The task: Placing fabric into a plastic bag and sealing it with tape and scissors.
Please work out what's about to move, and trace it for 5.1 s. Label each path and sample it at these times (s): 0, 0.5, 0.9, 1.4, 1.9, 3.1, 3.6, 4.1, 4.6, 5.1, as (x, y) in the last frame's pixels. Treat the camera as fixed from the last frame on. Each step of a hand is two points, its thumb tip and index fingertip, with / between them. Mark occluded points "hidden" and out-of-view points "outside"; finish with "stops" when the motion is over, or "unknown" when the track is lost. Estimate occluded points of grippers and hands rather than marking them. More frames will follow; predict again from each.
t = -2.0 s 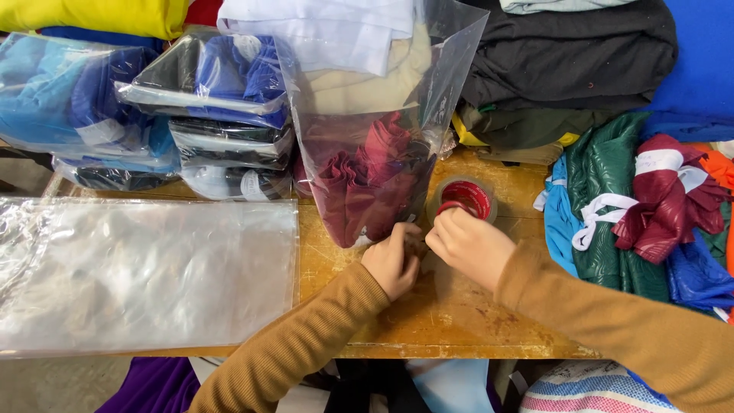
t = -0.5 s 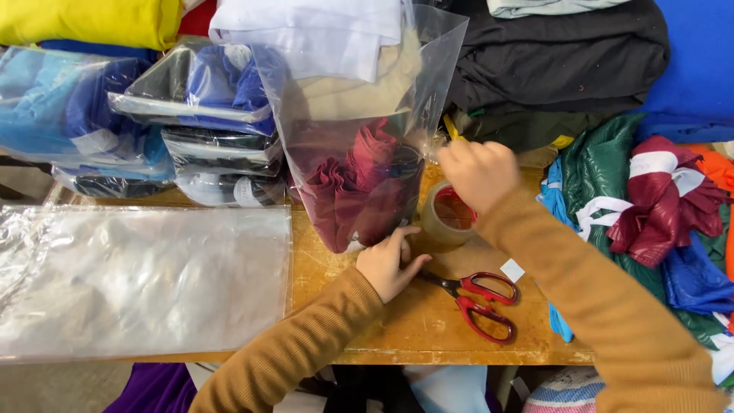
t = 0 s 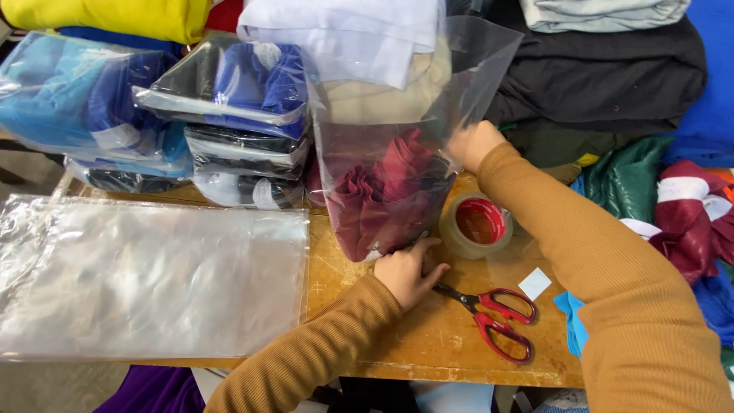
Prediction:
red-handled scissors: (487, 314) (487, 314) (487, 314) (487, 314) (487, 314) (487, 314) (487, 314) (487, 314) (484, 310) (506, 292)
roll of clear tape with red core: (476, 225) (476, 225) (476, 225) (476, 225) (493, 241) (504, 239) (508, 231) (520, 234) (505, 226) (505, 226)
left hand: (444, 268)/(435, 245) (439, 268)/(434, 245) (444, 262)/(438, 236) (453, 259)/(448, 242) (454, 262)/(449, 259) (442, 262)/(442, 263) (440, 260)/(437, 259) (443, 268)/(437, 267) (431, 264)/(424, 258) (431, 262)/(427, 258)
right hand: (461, 146)/(461, 155) (459, 158)/(460, 158) (540, 214)/(546, 207) (482, 261)/(531, 199) (481, 276)/(523, 220) (489, 274)/(514, 211) (480, 280)/(534, 215) (497, 266)/(524, 217) (491, 335)/(500, 302) (526, 304)/(503, 263)

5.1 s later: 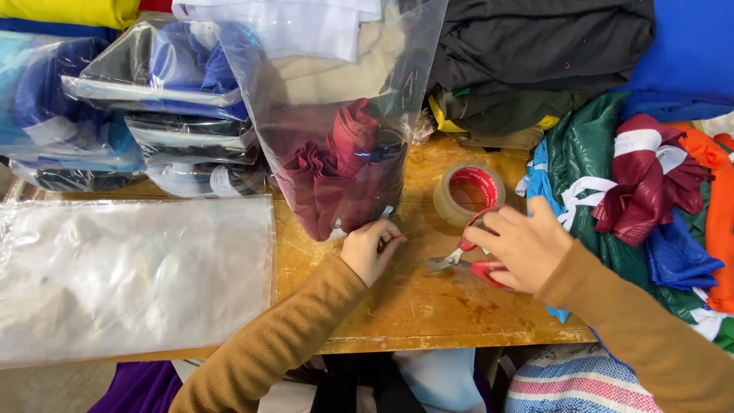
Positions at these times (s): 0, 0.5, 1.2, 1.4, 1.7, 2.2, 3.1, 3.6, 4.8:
red-handled scissors: (473, 259) (437, 221) (435, 225) (443, 227) (449, 225) (431, 224) stops
right hand: (496, 271)/(471, 232) (435, 212)/(433, 205) (449, 216)/(436, 203) (457, 227)/(441, 208) (475, 246)/(451, 195) (430, 213)/(424, 206) (425, 213)/(422, 207) (424, 213)/(425, 209) (431, 212)/(430, 208)

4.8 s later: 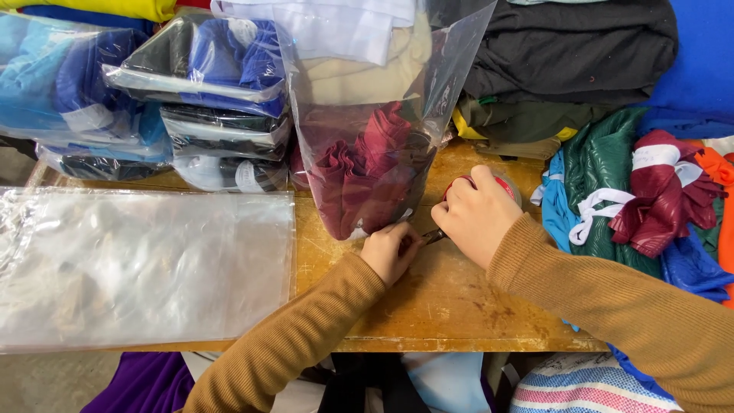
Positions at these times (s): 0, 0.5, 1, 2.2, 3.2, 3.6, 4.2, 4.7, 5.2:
red-handled scissors: (452, 227) (454, 226) (455, 229) (447, 236) (469, 278) (480, 270) stops
left hand: (420, 245)/(416, 239) (418, 245)/(416, 239) (419, 242)/(417, 238) (422, 243)/(418, 239) (419, 229)/(415, 228) (427, 239)/(419, 231) (442, 259)/(432, 244) (443, 275)/(434, 241) (436, 265)/(437, 246)
right hand: (452, 215)/(451, 211) (456, 211)/(458, 211) (450, 217)/(452, 213) (442, 223)/(452, 223) (478, 293)/(479, 264) (488, 271)/(489, 242) (449, 259)/(449, 257) (535, 197)/(530, 187) (522, 191)/(505, 193)

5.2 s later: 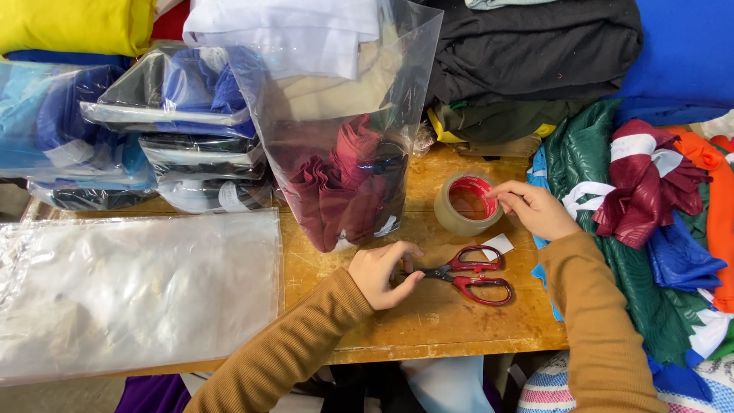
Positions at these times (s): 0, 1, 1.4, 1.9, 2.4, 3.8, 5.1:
red-handled scissors: (463, 274) (463, 274) (463, 274) (463, 274) (467, 280) (450, 241) (463, 245)
left hand: (420, 274)/(419, 254) (418, 272)/(418, 262) (418, 273)/(420, 261) (419, 261)/(419, 235) (431, 240)/(435, 233) (416, 249)/(416, 245) (417, 244)/(416, 242)
right hand: (504, 193)/(489, 196) (498, 213)/(494, 217) (511, 217)/(492, 215) (497, 275)/(492, 261) (480, 290)/(471, 263) (456, 237)/(450, 223) (480, 259)/(469, 225)

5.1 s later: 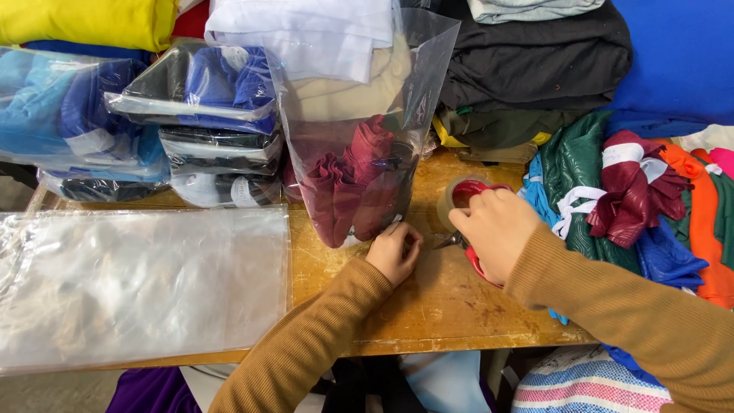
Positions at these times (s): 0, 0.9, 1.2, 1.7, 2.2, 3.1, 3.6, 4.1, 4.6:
red-handled scissors: (470, 236) (468, 241) (474, 244) (461, 239) (455, 240) (454, 239) (456, 244) (473, 273) (460, 286)
right hand: (482, 254)/(472, 221) (475, 248)/(475, 229) (484, 255)/(481, 234) (465, 232)/(466, 227) (459, 230)/(461, 228) (455, 228)/(458, 229) (460, 233)/(462, 232) (471, 286)/(483, 268) (463, 307)/(462, 274)

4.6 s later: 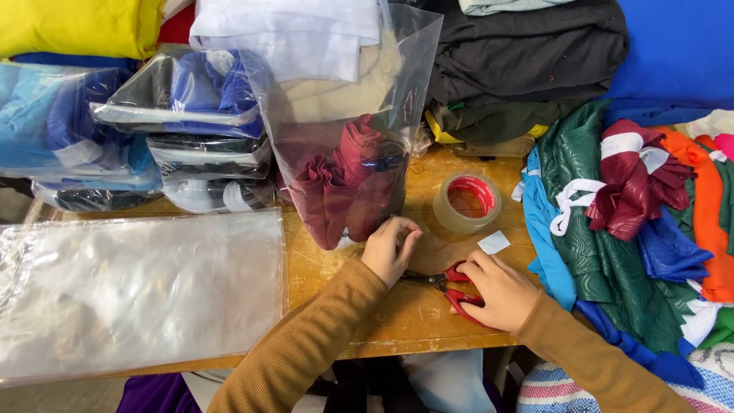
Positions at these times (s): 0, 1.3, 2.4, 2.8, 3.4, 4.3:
left hand: (419, 231)/(416, 231) (425, 246)/(428, 235) (462, 253)/(458, 218) (450, 245)/(457, 218) (442, 244)/(459, 216) (439, 245)/(460, 212)
right hand: (460, 307)/(459, 274) (476, 205)/(479, 205) (475, 213)/(477, 215) (478, 220)/(476, 219) (480, 228)/(476, 224) (480, 207)/(475, 218)

